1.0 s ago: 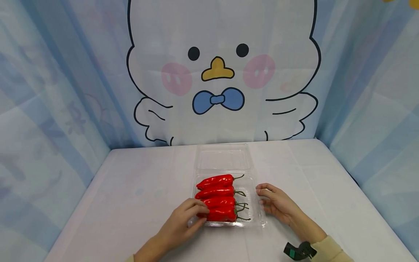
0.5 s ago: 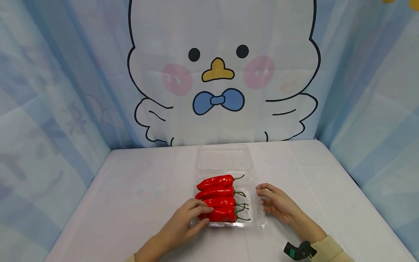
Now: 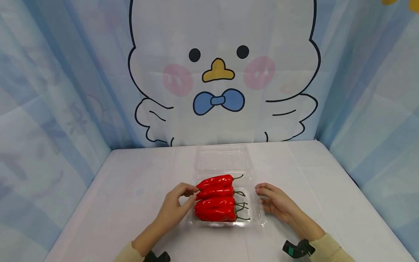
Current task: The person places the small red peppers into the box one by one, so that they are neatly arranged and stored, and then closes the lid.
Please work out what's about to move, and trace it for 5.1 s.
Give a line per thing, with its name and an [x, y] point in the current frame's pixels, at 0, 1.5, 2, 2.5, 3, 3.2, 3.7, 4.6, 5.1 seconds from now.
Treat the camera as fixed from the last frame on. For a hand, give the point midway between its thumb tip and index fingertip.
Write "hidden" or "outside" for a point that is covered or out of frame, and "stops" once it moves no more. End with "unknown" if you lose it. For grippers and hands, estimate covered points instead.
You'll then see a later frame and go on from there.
clear plastic clamshell box of red peppers: [226, 198] [221, 189] [222, 191] [223, 194] [222, 195] [222, 195] [222, 196] [221, 171] [219, 159]
left hand: [199, 193] [194, 166] [192, 170] [192, 174] [191, 194] [189, 211] [191, 221] [196, 191] [195, 176]
right hand: [255, 188] [247, 164] [250, 168] [252, 169] [257, 188] [258, 201] [259, 220] [250, 187] [247, 172]

